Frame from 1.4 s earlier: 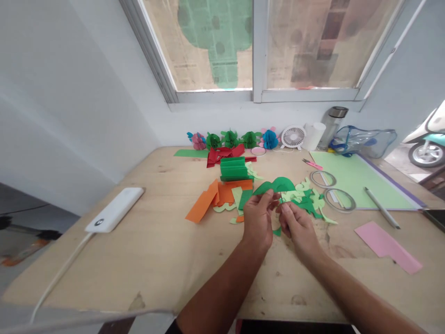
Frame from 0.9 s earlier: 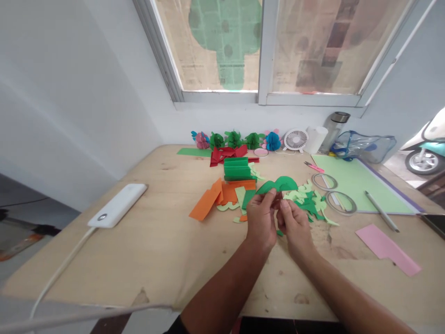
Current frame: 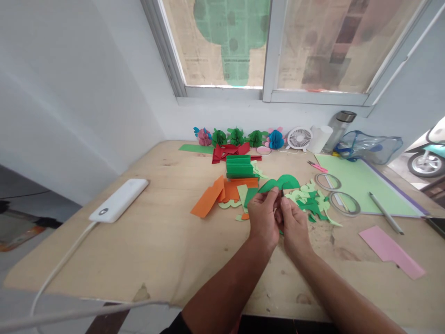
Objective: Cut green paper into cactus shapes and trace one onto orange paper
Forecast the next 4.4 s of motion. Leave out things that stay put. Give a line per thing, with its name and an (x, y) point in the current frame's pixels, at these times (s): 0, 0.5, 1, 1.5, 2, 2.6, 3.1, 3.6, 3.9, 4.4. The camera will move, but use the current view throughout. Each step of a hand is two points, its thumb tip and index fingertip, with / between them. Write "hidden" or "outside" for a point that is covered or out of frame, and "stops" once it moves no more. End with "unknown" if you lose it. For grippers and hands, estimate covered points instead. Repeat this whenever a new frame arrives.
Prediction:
green paper cactus cutout: (277, 185) (277, 184) (277, 184) (279, 184) (280, 184) (280, 183) (280, 184) (280, 184) (275, 182) (297, 203)
small thread snips: (282, 199) (282, 198) (282, 199) (284, 199) (284, 199) (284, 199) (284, 199) (284, 199) (283, 198) (318, 190)
left hand: (281, 187)/(278, 196) (282, 187)/(279, 198) (281, 187)/(278, 193) (283, 188)/(280, 192) (284, 189)/(280, 193) (284, 189)/(281, 192) (285, 189)/(280, 192) (285, 189)/(281, 192) (277, 187)/(273, 188) (298, 207)/(296, 208)
right hand: (282, 197)/(281, 217) (283, 198)/(281, 217) (280, 199)/(281, 218) (282, 198)/(277, 213) (283, 198)/(278, 214) (283, 198)/(279, 215) (283, 198)/(276, 210) (283, 198)/(278, 211) (283, 198)/(279, 212) (305, 193)/(303, 187)

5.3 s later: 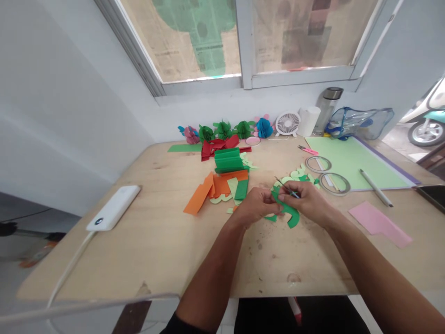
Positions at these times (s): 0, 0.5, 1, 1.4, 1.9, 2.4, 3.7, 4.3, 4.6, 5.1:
green paper cactus cutout: (285, 207) (287, 194) (284, 193) (281, 196) (282, 194) (275, 176) (269, 182) (274, 182) stops
small thread snips: (289, 189) (304, 178) (306, 176) (308, 179) (307, 182) (314, 172) (301, 183) (299, 185) (300, 184) (294, 194)
left hand: (289, 211)/(281, 210) (289, 197)/(284, 198) (285, 196)/(281, 197) (280, 202)/(281, 206) (279, 197)/(278, 195) (282, 186)/(277, 181) (271, 182)/(270, 184) (278, 186)/(275, 188) (279, 187)/(275, 189) (276, 186)/(271, 187)
right hand: (277, 196)/(282, 202) (288, 180)/(292, 186) (289, 179)/(292, 179) (292, 183)/(294, 184) (292, 186)/(297, 193) (295, 171)/(298, 178) (285, 182)/(287, 189) (283, 188)/(287, 194) (284, 186)/(287, 192) (291, 187)/(295, 208)

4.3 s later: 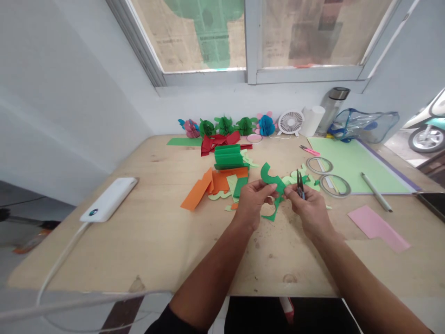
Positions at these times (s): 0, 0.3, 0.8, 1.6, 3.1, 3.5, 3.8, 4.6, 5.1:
green paper cactus cutout: (275, 182) (277, 181) (275, 180) (276, 182) (277, 184) (278, 183) (277, 183) (276, 182) (286, 198)
small thread snips: (300, 186) (302, 185) (295, 195) (292, 200) (290, 198) (289, 197) (289, 197) (293, 199) (298, 195)
left hand: (279, 186)/(276, 188) (280, 187)/(276, 189) (277, 186)/(272, 187) (278, 189)/(273, 190) (279, 190)/(274, 192) (280, 190)/(274, 191) (281, 190)/(274, 191) (278, 190)/(272, 190) (291, 207)/(282, 206)
right hand: (284, 188)/(287, 195) (285, 187)/(288, 192) (292, 188)/(295, 209) (290, 193)/(296, 220) (287, 195)/(300, 216) (287, 195)/(299, 215) (287, 195)/(300, 215) (292, 196)/(289, 211) (285, 199)/(295, 207)

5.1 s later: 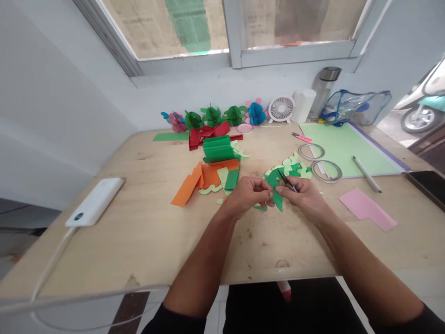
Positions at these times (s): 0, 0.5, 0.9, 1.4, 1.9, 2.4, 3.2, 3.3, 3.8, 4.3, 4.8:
green paper cactus cutout: (275, 187) (285, 178) (280, 180) (280, 180) (279, 180) (267, 176) (271, 176) stops
small thread snips: (288, 183) (301, 174) (295, 171) (299, 176) (299, 177) (284, 186) (279, 188) stops
left hand: (280, 196)/(272, 196) (285, 189)/(278, 191) (277, 189)/(273, 190) (276, 189)/(272, 189) (277, 185)/(273, 188) (264, 180)/(260, 182) (269, 182)/(262, 184) stops
right hand: (274, 188)/(285, 195) (285, 175)/(291, 183) (286, 177)/(289, 185) (283, 180)/(289, 186) (283, 180)/(288, 186) (283, 183)/(284, 201) (276, 186)/(277, 204) stops

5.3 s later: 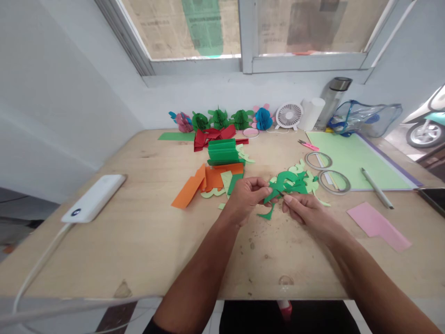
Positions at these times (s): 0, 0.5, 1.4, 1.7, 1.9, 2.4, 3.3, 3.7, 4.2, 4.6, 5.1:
small thread snips: (285, 196) (285, 197) (284, 197) (284, 198) (284, 199) (284, 200) (284, 202) (284, 201) (284, 202) (287, 206) (287, 205)

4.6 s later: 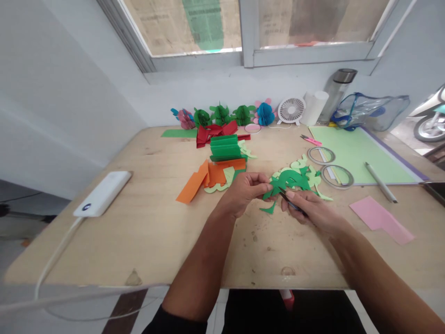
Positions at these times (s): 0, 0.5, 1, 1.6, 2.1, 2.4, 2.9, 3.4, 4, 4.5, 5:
green paper cactus cutout: (281, 182) (282, 180) (281, 181) (281, 181) (281, 179) (286, 189) (286, 183) (290, 178) (282, 176) (282, 185) hidden
small thread snips: (289, 199) (289, 199) (289, 199) (286, 196) (316, 176) (310, 179) (315, 179) (321, 179) (310, 182) (303, 187) hidden
left hand: (277, 189)/(270, 191) (277, 188)/(271, 189) (277, 188)/(271, 190) (277, 188)/(271, 189) (275, 185)/(270, 188) (282, 196)/(274, 197) (285, 192)/(278, 191) (293, 187)/(286, 186) (282, 183)/(276, 181) (281, 189)/(276, 187) (238, 182)/(235, 183)
right hand: (285, 190)/(282, 211) (284, 189)/(284, 211) (284, 190)/(285, 211) (283, 192)/(285, 211) (305, 180)/(304, 187) (299, 183)/(310, 196) (298, 180)/(307, 191) (304, 177)/(311, 189) (294, 183)/(306, 198) (288, 190)/(296, 200) unknown

